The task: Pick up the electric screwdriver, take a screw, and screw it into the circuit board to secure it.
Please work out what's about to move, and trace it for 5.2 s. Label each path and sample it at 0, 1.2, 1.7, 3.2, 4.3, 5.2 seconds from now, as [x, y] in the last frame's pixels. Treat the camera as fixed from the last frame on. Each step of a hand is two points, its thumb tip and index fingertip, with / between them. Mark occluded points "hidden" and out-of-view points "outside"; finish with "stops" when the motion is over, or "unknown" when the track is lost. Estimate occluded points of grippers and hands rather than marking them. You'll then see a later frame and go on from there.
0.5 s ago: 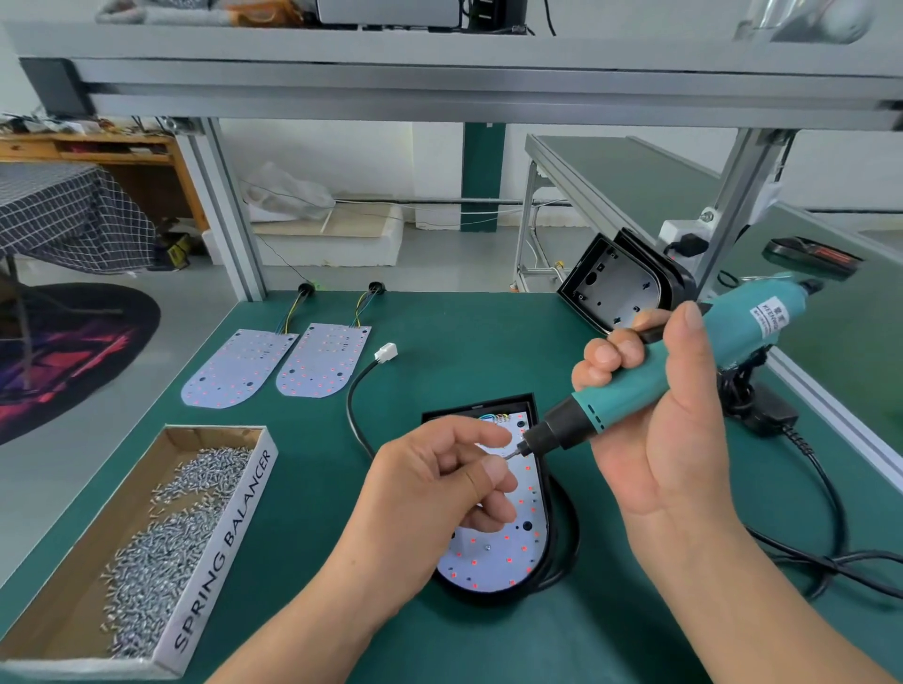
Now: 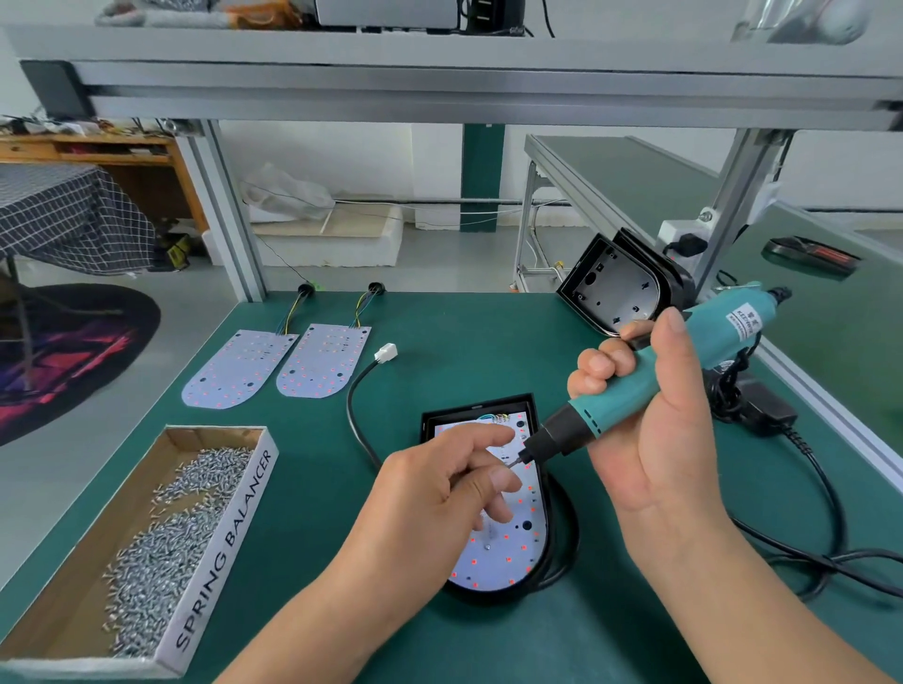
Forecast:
teal electric screwdriver: [656, 372] [681, 361] [667, 359] [645, 406] [647, 435] [647, 435]
black lamp housing with white LED board and cable: [497, 508] [545, 527] [546, 536] [494, 469] [465, 478] [465, 462]
left hand: [494, 468]/[514, 438] [501, 489]/[495, 473] [502, 491]/[501, 470] [448, 438]/[451, 451] [412, 440]/[400, 376] [414, 408]/[435, 376]
right hand: [656, 311]/[629, 340] [674, 306]/[647, 332] [636, 319]/[629, 348] [606, 367]/[607, 376] [507, 448]/[503, 426] [512, 437]/[511, 428]

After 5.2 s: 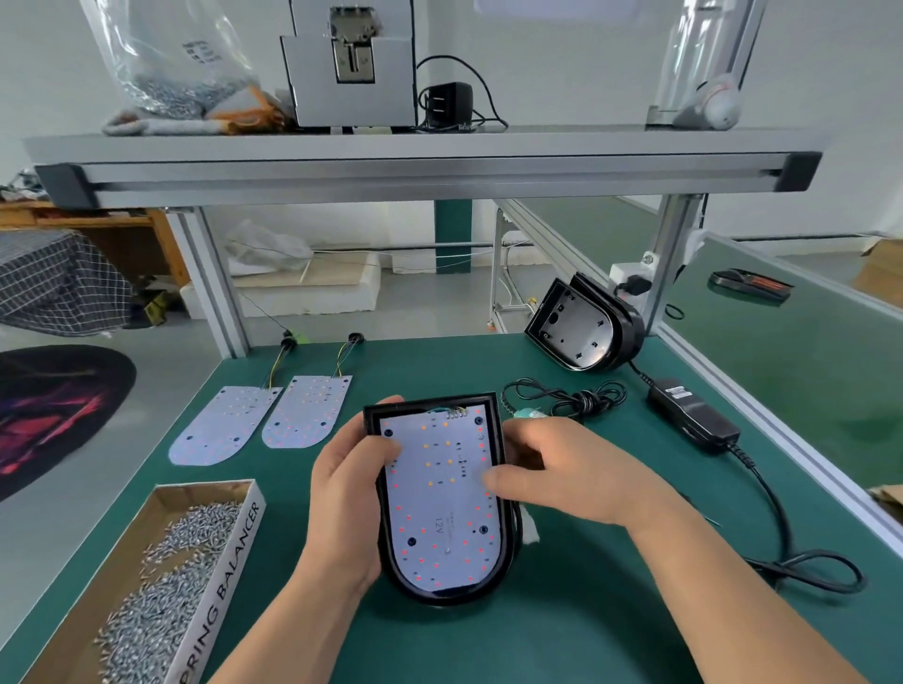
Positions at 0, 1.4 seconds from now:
black lamp housing with white LED board and cable: [443, 498] outside
left hand: [394, 451]/[411, 420] [403, 426]/[428, 438]
right hand: [483, 471]/[484, 463] outside

